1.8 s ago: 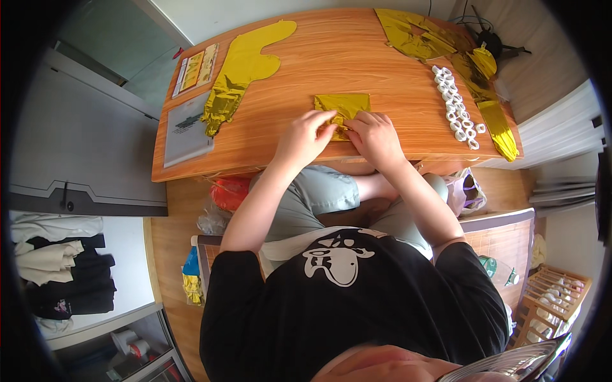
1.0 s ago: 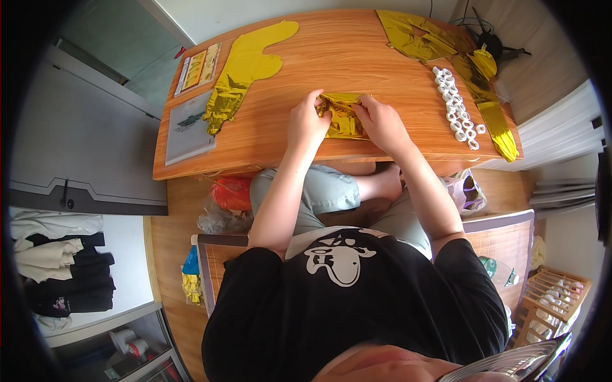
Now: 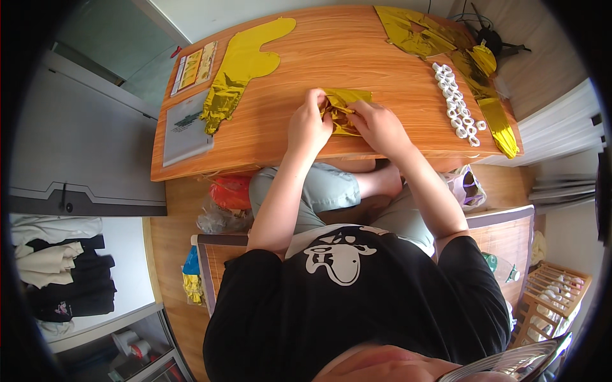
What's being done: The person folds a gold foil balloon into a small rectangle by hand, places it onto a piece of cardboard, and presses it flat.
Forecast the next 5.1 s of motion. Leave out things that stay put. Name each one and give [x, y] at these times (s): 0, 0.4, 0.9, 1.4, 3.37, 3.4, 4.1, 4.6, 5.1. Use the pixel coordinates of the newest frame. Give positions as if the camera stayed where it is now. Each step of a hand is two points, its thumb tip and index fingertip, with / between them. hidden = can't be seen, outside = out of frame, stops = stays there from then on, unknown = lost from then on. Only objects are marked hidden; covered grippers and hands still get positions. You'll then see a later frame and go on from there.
folded gold foil balloon: [344, 110] [342, 110] [341, 111] [341, 111] [332, 115] [332, 115] [333, 116] [333, 115] [342, 117]
left hand: [327, 112]/[323, 94] [322, 122]/[311, 105] [321, 130]/[312, 118] [322, 128]/[314, 114] [322, 168]/[323, 147] [322, 168]/[323, 148] [316, 154]/[317, 136] [318, 129]/[318, 123] [353, 119]/[342, 84]
right hand: [353, 115]/[355, 110] [351, 120]/[350, 112] [350, 120]/[350, 111] [350, 120]/[349, 111] [338, 128]/[318, 121] [339, 129]/[319, 122] [339, 129]/[321, 123] [336, 125]/[327, 105] [342, 119]/[343, 76]

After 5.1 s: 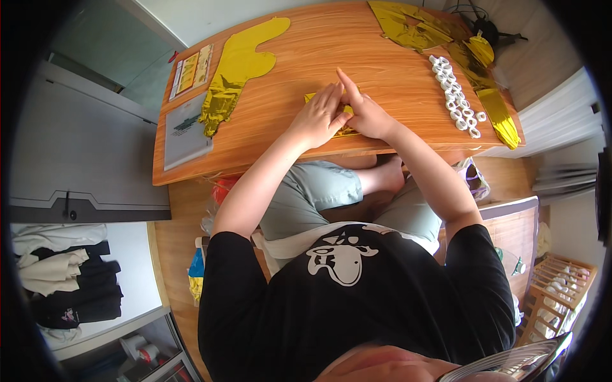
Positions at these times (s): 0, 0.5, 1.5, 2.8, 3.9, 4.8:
folded gold foil balloon: [339, 114] [347, 112] [342, 118] [430, 164] [471, 150] [363, 133]
printed cardboard card with gray back: [190, 72] [190, 72] [190, 72] [317, 84] [354, 110] [350, 92]
small white ribbon roll: [481, 117] [481, 117] [481, 117] [481, 117] [486, 137] hidden
left hand: [351, 115]/[338, 81] [351, 124]/[344, 91] [241, 59]/[252, 56] [257, 89]/[255, 81] [331, 141]/[328, 118] [338, 153]/[335, 129]
right hand: [340, 116]/[339, 72] [378, 117]/[374, 109] [350, 155]/[345, 135] [456, 162]/[455, 159] [483, 150]/[483, 146] [380, 115]/[380, 117]

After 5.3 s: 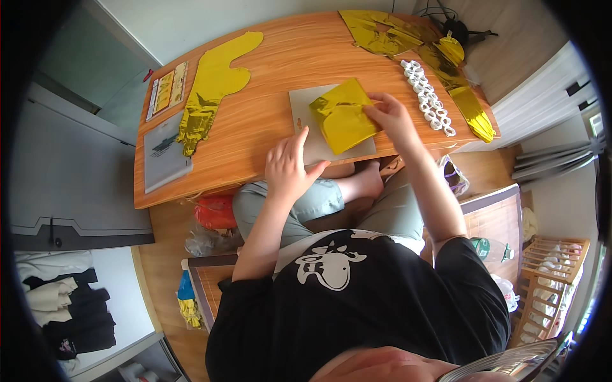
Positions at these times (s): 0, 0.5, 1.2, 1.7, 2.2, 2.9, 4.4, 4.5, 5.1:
folded gold foil balloon: [344, 116] [336, 117] [340, 124] [340, 124] [338, 124] [326, 125] [332, 124] stops
left hand: [325, 161]/[307, 129] [326, 132]/[317, 105] [336, 144]/[343, 114] [327, 153]/[340, 120] [326, 157]/[338, 122] [325, 155]/[312, 103] [330, 148]/[324, 107] [330, 148]/[324, 106] [324, 155]/[330, 110]
right hand: [366, 106]/[366, 98] [357, 120]/[364, 102] [356, 144]/[344, 102] [364, 149]/[343, 100] [355, 135]/[344, 91] unknown

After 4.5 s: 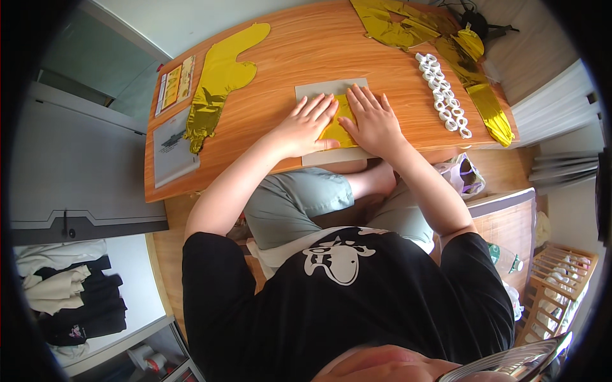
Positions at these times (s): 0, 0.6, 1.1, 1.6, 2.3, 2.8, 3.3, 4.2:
folded gold foil balloon: [340, 120] [339, 119] [330, 119] [329, 117] [340, 111] [337, 109] [335, 111] [333, 116]
clear plastic bag: [175, 147] [175, 147] [175, 147] [175, 147] [175, 147] [175, 147] [181, 136] [232, 141]
left hand: [337, 145]/[332, 101] [332, 152]/[339, 105] [323, 150]/[318, 95] [322, 155]/[315, 92] outside [138, 237]/[124, 218] [164, 155]/[151, 159] [219, 168]/[197, 158]
right hand: [342, 118]/[352, 90] [315, 125]/[327, 86] [318, 126]/[329, 90] [315, 136]/[327, 91] [321, 133]/[335, 89] [321, 127]/[335, 86] unknown

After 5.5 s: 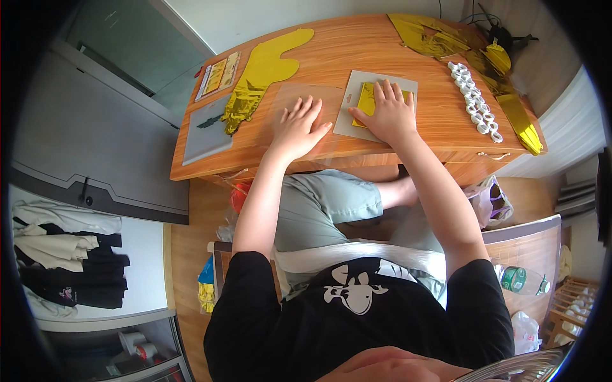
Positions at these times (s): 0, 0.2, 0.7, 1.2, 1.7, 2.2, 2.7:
folded gold foil balloon: [377, 105] [376, 103] [373, 117] [370, 118] [361, 115] [350, 115] [322, 110]
printed cardboard card with gray back: [375, 107] [375, 105] [375, 118] [374, 119] [362, 116] [351, 116] [325, 118]
right hand: [352, 111]/[381, 81] [352, 108]/[381, 80] [347, 124]/[376, 91] [350, 121]/[372, 92] [342, 120]/[359, 90] [332, 116]/[347, 88] [307, 109]/[329, 75]

